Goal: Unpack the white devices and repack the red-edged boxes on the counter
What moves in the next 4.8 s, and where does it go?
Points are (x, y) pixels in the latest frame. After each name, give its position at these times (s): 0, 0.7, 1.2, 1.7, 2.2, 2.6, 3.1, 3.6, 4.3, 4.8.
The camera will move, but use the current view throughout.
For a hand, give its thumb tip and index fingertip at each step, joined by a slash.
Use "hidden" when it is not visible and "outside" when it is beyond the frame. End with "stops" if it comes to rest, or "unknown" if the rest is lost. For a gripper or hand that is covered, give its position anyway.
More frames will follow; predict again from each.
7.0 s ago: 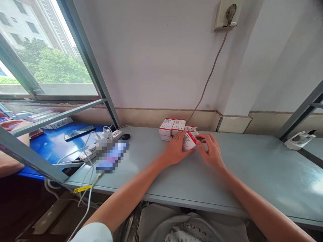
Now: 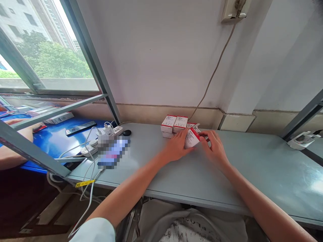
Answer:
right hand: (201, 138)/(198, 136) (201, 138)/(198, 136) (200, 138)/(198, 136) (201, 138)/(198, 136) (201, 138)/(198, 136) (201, 138)/(199, 136) (201, 138)/(199, 136) (201, 137)/(199, 136) (201, 139)/(201, 135) (203, 137)/(208, 131)

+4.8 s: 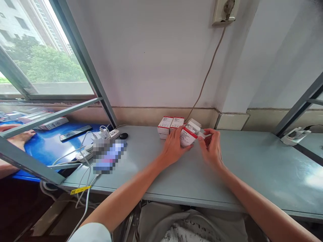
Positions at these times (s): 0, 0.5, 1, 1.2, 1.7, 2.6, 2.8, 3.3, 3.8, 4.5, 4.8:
red-edged white box: (188, 136) (186, 137) (186, 138) (185, 139) (186, 140) (187, 142) stops
left hand: (193, 146)/(184, 126) (193, 145)/(181, 127) (191, 141)/(183, 129) (189, 139)/(180, 127) (187, 137)/(181, 127) (189, 140)/(184, 128) (189, 140)/(184, 128) (189, 141)/(185, 128) (190, 141)/(186, 130) stops
right hand: (199, 138)/(204, 131) (195, 139)/(200, 128) (192, 141)/(198, 125) (192, 141)/(197, 126) (193, 141)/(197, 126) (192, 144)/(193, 128) stops

